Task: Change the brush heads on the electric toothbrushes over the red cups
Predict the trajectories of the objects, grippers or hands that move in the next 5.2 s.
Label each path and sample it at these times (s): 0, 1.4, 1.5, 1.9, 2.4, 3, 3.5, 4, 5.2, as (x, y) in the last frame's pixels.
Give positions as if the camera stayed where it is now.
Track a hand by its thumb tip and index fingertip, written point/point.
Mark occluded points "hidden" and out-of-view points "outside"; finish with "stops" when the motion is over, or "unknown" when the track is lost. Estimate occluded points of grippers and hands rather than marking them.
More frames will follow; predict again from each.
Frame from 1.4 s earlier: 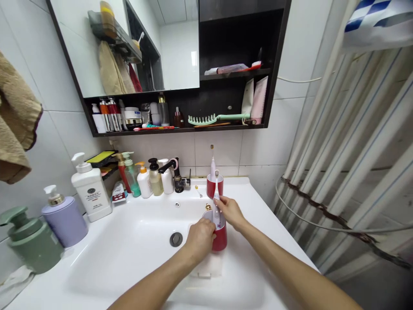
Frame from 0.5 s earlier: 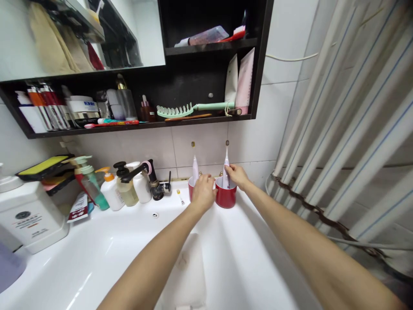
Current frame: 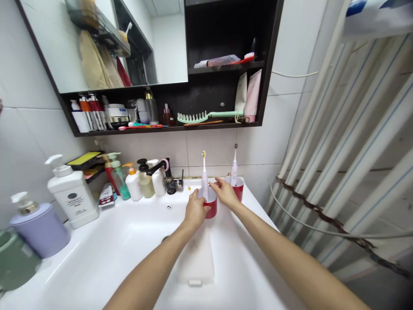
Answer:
red cup with gold handle: (209, 204) (194, 240) stops
pink and blue electric toothbrush: (205, 187) (202, 254) (202, 254) (200, 261) (199, 264) (201, 255) (200, 256) (209, 272) (189, 235)
white brush head with yellow bristles: (204, 160) (177, 202) (177, 202) (175, 203) (174, 204) (193, 193) (224, 196) (233, 202) (205, 188)
left hand: (208, 208)/(207, 204) (184, 211)/(186, 214) (183, 210)/(186, 214) (181, 211)/(183, 215) (179, 212)/(181, 216) (190, 218)/(197, 223) (217, 242)/(220, 258) (229, 250)/(233, 275) (183, 215)/(194, 226)
right hand: (211, 184)/(212, 179) (189, 241)/(188, 247) (188, 241)/(187, 245) (186, 241)/(186, 252) (185, 241)/(185, 252) (196, 229)/(191, 228) (225, 211)/(218, 212) (233, 212)/(229, 214) (206, 196)/(206, 198)

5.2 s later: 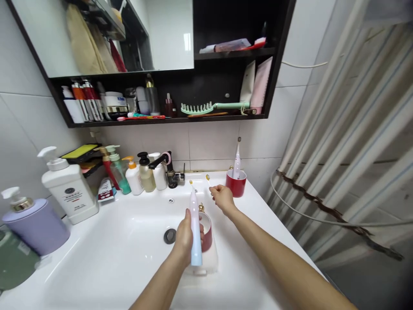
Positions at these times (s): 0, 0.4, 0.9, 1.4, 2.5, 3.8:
pink and blue electric toothbrush: (195, 228) (196, 230) (199, 231) (226, 252) (225, 255) (202, 215)
white brush head with yellow bristles: (210, 182) (194, 183) stops
white brush head with yellow bristles: (192, 185) (192, 185) (188, 183) (239, 195) (233, 191) (203, 177)
left hand: (190, 209)/(201, 219) (186, 206)/(201, 215) (190, 210)/(204, 220) (220, 237)/(230, 253) (218, 237)/(229, 253) (197, 245)/(203, 244)
right hand: (211, 189)/(210, 191) (196, 185)/(199, 183) (188, 184)/(189, 184) (235, 196)/(238, 202) (227, 201)/(229, 212) (200, 196)/(201, 204)

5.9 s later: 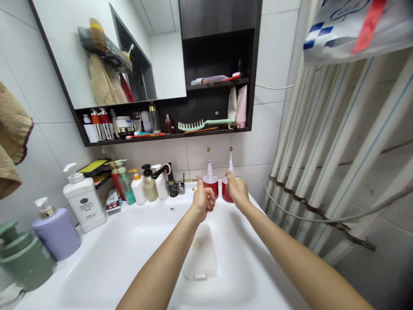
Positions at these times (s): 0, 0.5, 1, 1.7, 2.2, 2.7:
red cup with gold handle: (227, 191) (236, 198) (202, 241) stops
pink and blue electric toothbrush: (230, 171) (234, 178) (197, 219) (178, 223) (197, 236) (193, 247)
white brush head with yellow bristles: (231, 154) (231, 156) (190, 187) (163, 179) (176, 194) (171, 203)
left hand: (198, 177)/(211, 198) (202, 199)/(208, 210) (199, 215)/(199, 215) (175, 210)/(174, 209) (188, 215)/(189, 215) (176, 211)/(178, 213)
right hand: (226, 174)/(230, 189) (236, 196)/(237, 196) (202, 242)/(203, 240) (197, 247)/(198, 245) (192, 235)/(188, 225) (187, 246)/(185, 248)

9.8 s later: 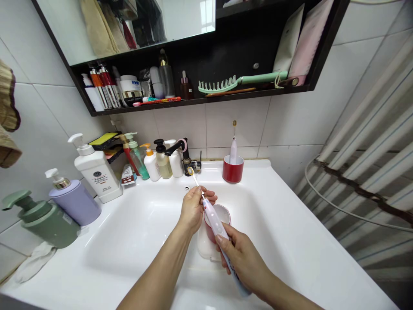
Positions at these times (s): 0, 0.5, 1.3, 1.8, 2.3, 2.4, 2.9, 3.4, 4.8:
red cup with gold handle: (219, 221) (219, 221) (219, 221) (219, 221) (219, 221) (219, 221) (219, 221) (219, 221) (226, 236)
pink and blue electric toothbrush: (223, 241) (223, 240) (224, 249) (224, 248) (225, 245) (226, 245) (226, 247) (225, 245) (225, 207)
white brush head with yellow bristles: (194, 178) (194, 178) (193, 184) (193, 183) (198, 181) (199, 182) (200, 182) (200, 180) (222, 170)
left hand: (202, 186)/(205, 191) (203, 187)/(205, 192) (195, 185)/(198, 191) (198, 187)/(201, 191) (206, 190)/(208, 195) (208, 191)/(210, 197) (207, 191)/(210, 197) (208, 190)/(210, 197) (222, 236)/(227, 238)
right hand: (216, 235)/(213, 240) (218, 233)/(216, 240) (217, 235)/(217, 249) (218, 235)/(217, 248) (217, 235)/(214, 242) (218, 234)/(214, 240) (220, 233)/(216, 243) (218, 234)/(215, 241) (221, 203)/(220, 211)

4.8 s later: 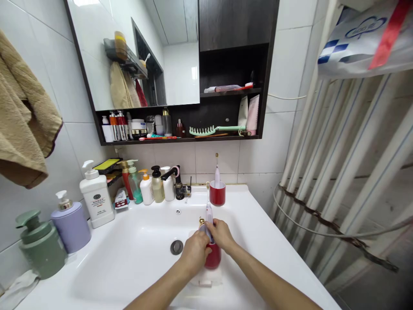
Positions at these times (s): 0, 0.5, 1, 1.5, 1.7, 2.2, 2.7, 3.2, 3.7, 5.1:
red cup with gold handle: (212, 254) (247, 210) (242, 200) stops
red cup with gold handle: (217, 194) (217, 194) (217, 194) (218, 211) (213, 236) (209, 246) (207, 239) stops
pink and blue electric toothbrush: (210, 224) (245, 185) (241, 181) (236, 180) stops
pink and blue electric toothbrush: (217, 178) (217, 178) (217, 178) (216, 194) (213, 216) (220, 219) (228, 259) (213, 254) (214, 257) (213, 239)
white brush head with yellow bristles: (208, 192) (243, 163) (239, 162) (234, 161) stops
white brush head with yellow bristles: (217, 160) (217, 160) (217, 160) (219, 171) (217, 189) (232, 178) (207, 198) (187, 205) (185, 206) hidden
left hand: (207, 249)/(212, 251) (245, 206)/(248, 209) (239, 195)/(242, 190) (218, 213)/(219, 214) (211, 239)/(212, 238) (206, 243)/(208, 242) (203, 216)/(207, 216) (193, 208)/(194, 210) (191, 208)/(191, 209) (190, 200)/(191, 200)
right hand: (207, 220)/(207, 228) (242, 186)/(242, 193) (238, 182)/(238, 183) (226, 192)/(226, 188) (210, 211)/(211, 216) (219, 204)/(216, 201) (219, 223)/(211, 230) (206, 242)/(206, 252) (206, 243)/(206, 254) (211, 232)/(209, 239)

